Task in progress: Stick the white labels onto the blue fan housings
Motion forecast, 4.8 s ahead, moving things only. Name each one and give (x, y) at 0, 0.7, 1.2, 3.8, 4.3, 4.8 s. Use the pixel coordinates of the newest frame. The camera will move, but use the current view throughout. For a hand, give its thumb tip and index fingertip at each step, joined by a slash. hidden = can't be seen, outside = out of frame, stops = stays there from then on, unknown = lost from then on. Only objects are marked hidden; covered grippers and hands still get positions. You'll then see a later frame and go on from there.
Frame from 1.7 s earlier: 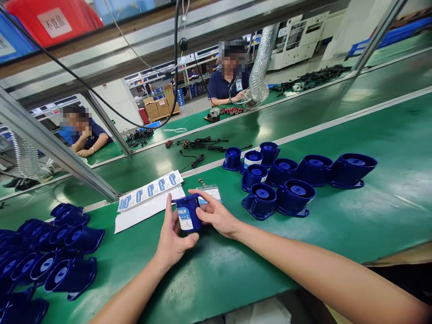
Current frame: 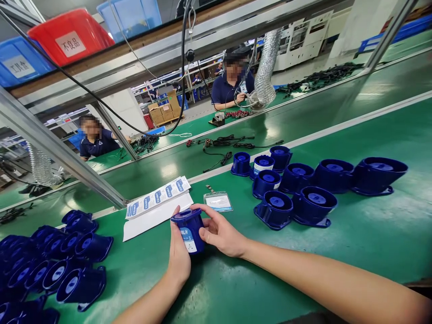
blue fan housing: (190, 230) (191, 223) (190, 227) outside hidden hidden
left hand: (173, 221)/(176, 209) (192, 228)/(171, 207) (183, 219)/(175, 206) unknown
right hand: (198, 231)/(191, 209) (199, 222)/(192, 203) (194, 228)/(191, 209) outside (385, 319)/(373, 299) outside

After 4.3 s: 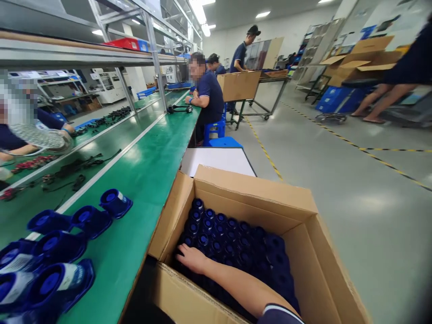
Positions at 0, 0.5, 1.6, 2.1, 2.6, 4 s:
blue fan housing: outside outside (217, 263) (197, 268) hidden hidden
blue fan housing: (61, 284) (61, 284) hidden hidden outside outside
blue fan housing: (59, 247) (59, 247) (59, 247) (59, 247) (59, 247) (77, 261)
right hand: (182, 267)/(177, 259) (161, 240)/(158, 243) (212, 268)/(213, 255) (194, 270)/(195, 259) (149, 245)/(143, 241) (62, 287)/(40, 254)

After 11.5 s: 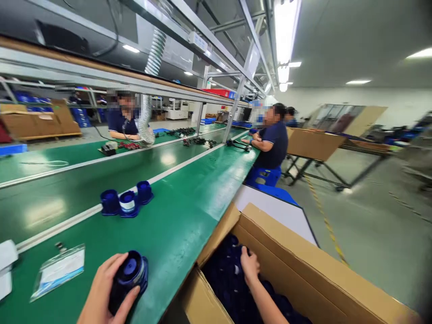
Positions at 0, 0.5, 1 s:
blue fan housing: (130, 274) (106, 267) (104, 272)
blue fan housing: (128, 203) (123, 206) (125, 241)
blue fan housing: (144, 192) (139, 193) (134, 195)
left hand: (131, 286)/(125, 257) (108, 273)/(105, 251) (118, 284)/(103, 243)
right hand: (237, 242)/(242, 241) (124, 202)/(128, 194) (125, 210)/(123, 199)

